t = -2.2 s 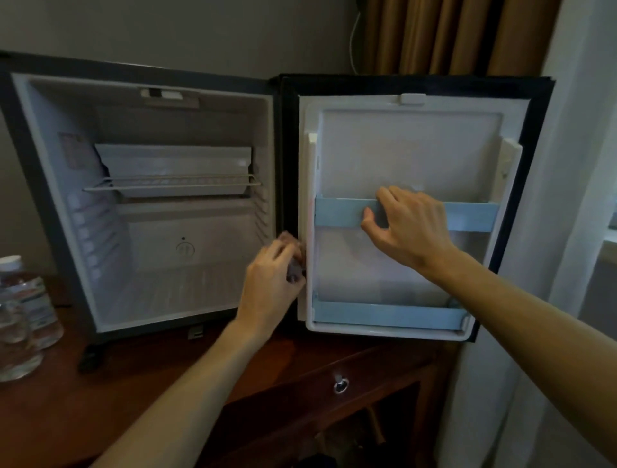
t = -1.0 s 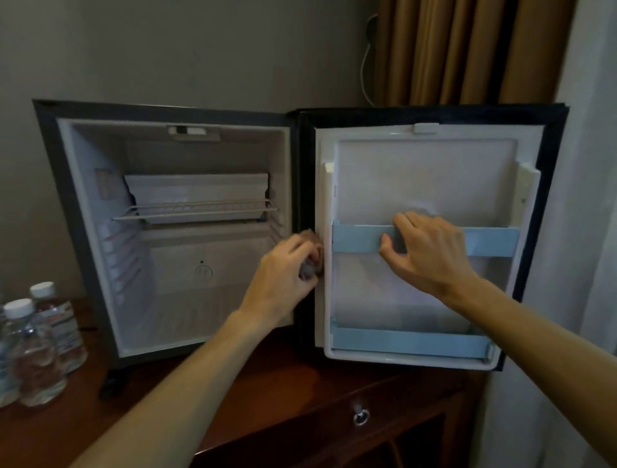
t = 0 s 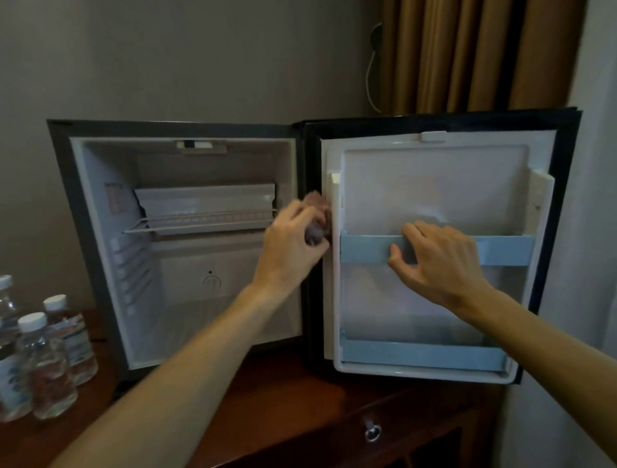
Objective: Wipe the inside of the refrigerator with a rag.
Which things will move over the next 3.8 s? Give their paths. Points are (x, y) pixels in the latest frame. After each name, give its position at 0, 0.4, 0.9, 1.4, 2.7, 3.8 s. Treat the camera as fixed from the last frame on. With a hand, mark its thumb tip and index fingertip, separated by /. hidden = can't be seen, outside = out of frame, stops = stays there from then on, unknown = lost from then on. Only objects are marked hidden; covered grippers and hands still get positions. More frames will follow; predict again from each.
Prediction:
pinkish-gray rag: (317, 220) (317, 239) (315, 238) (316, 263) (318, 303) (317, 203)
left hand: (324, 242)/(323, 223) (326, 260)/(324, 244) (330, 257)/(326, 241) (329, 283)/(326, 269) (326, 327)/(326, 309) (324, 226)/(322, 208)

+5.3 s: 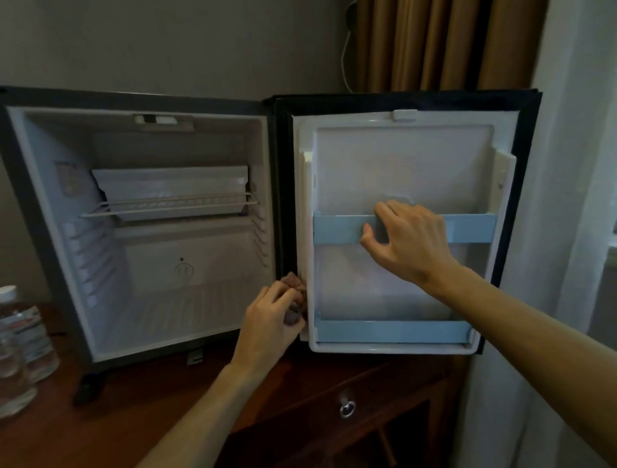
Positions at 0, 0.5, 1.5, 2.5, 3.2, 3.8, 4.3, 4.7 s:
pinkish-gray rag: (295, 299) (288, 168) (289, 199) (290, 234) (288, 173) (295, 307) (288, 179) (297, 334)
left hand: (304, 323)/(302, 305) (297, 192)/(292, 177) (297, 222)/(292, 209) (298, 257)/(297, 243) (297, 197)/(293, 183) (305, 326)/(304, 312) (298, 199)/(295, 186) (308, 354)/(306, 332)

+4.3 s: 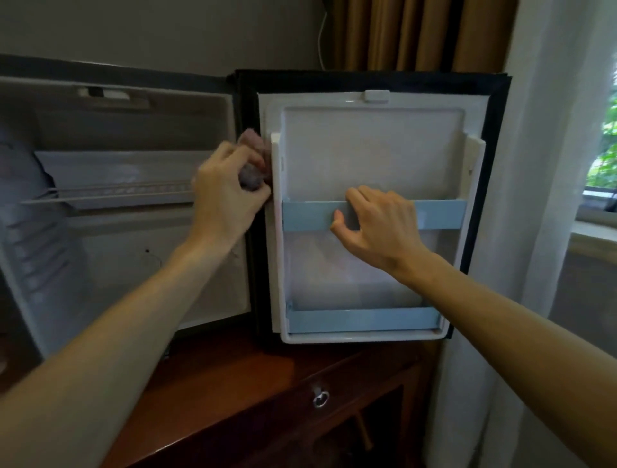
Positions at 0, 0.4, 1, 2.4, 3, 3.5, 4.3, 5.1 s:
pinkish-gray rag: (254, 162) (268, 326) (258, 210) (258, 234) (266, 296) (258, 191) (266, 302) (265, 281)
left hand: (265, 184)/(261, 170) (279, 346)/(278, 323) (266, 232)/(264, 218) (270, 257)/(271, 242) (274, 313)/(275, 295) (268, 212)/(268, 200) (275, 323)/(274, 310) (274, 299)/(276, 280)

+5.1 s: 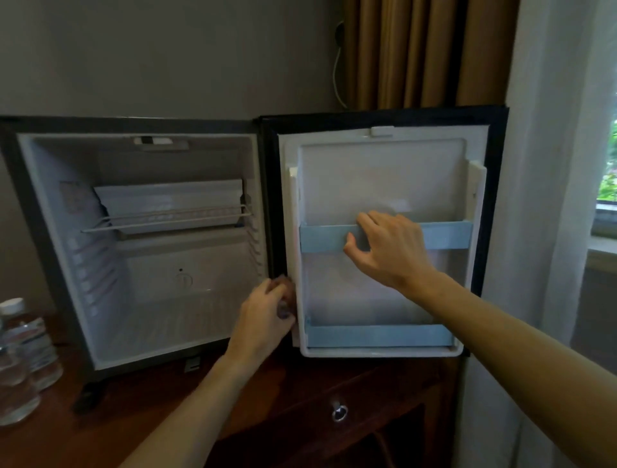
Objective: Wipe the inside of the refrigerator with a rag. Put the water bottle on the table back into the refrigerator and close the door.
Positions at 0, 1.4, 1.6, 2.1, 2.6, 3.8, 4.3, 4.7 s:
pinkish-gray rag: (285, 298) (290, 349) (260, 332) outside outside outside stops
small clear water bottle: (13, 379) (13, 379) (13, 379) (13, 379) (13, 379) (13, 379) (12, 374) (55, 346)
left hand: (294, 315)/(296, 297) (290, 365)/(295, 341) (255, 344)/(260, 336) outside outside outside outside outside
right hand: (351, 234)/(371, 239) (351, 237)/(368, 236) (316, 247)/(321, 228) (61, 361)/(80, 341) outside outside/(15, 322) outside/(12, 318) (6, 352)/(53, 304)

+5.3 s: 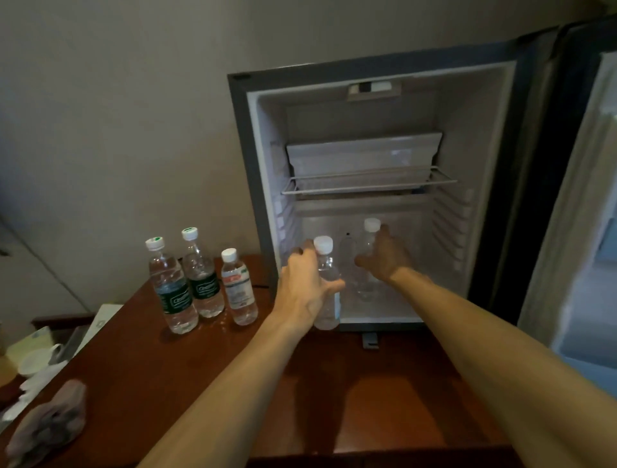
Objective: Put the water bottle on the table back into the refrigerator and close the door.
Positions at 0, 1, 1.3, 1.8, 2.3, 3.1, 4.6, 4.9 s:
small clear water bottle: (367, 261) (372, 237) (375, 226) stops
small water bottle with pale blue label: (327, 285) (343, 239) (341, 234) stops
small water bottle with red and white label: (238, 288) (238, 288) (238, 288) (238, 288) (238, 288) (226, 291) (405, 234) (400, 228)
tall water bottle with green label: (172, 288) (172, 288) (172, 288) (172, 288) (172, 288) (167, 293) (370, 241) (370, 238)
left hand: (343, 280)/(317, 253) (353, 236)/(332, 216) (351, 249)/(329, 233) (276, 308)/(259, 302) (159, 322)/(144, 305) (192, 288)/(156, 279) (386, 248)/(353, 222) (384, 245)/(359, 223)
right hand: (353, 259)/(375, 232) (356, 237)/(375, 216) (356, 249)/(369, 234) (307, 299)/(322, 280) (212, 301)/(247, 267) (211, 302)/(232, 275) (390, 246)/(417, 228) (382, 234)/(412, 219)

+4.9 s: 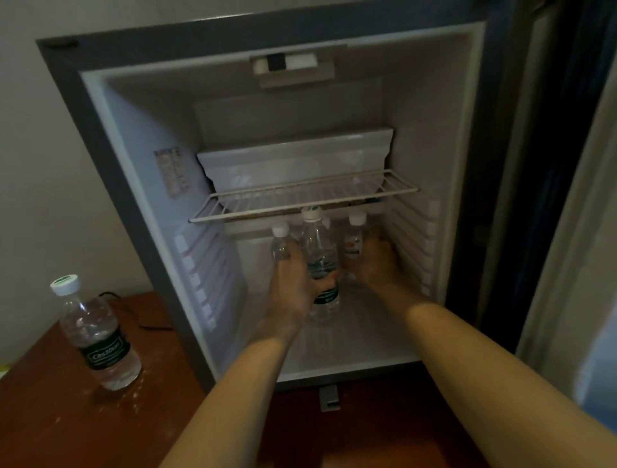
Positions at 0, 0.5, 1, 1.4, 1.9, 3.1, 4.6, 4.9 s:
tall water bottle with green label: (98, 335) (98, 335) (98, 335) (98, 335) (87, 343) (242, 276) (248, 321) (248, 321)
left hand: (337, 271)/(305, 244) (326, 297)/(305, 282) (124, 437)/(106, 419) outside (4, 426)/outside (173, 369)/(159, 350) outside outside
right hand: (335, 255)/(368, 233) (346, 274)/(366, 259) (184, 411)/(209, 366) (53, 383)/(117, 320) (56, 357)/(102, 318) (229, 285)/(259, 254) outside unknown

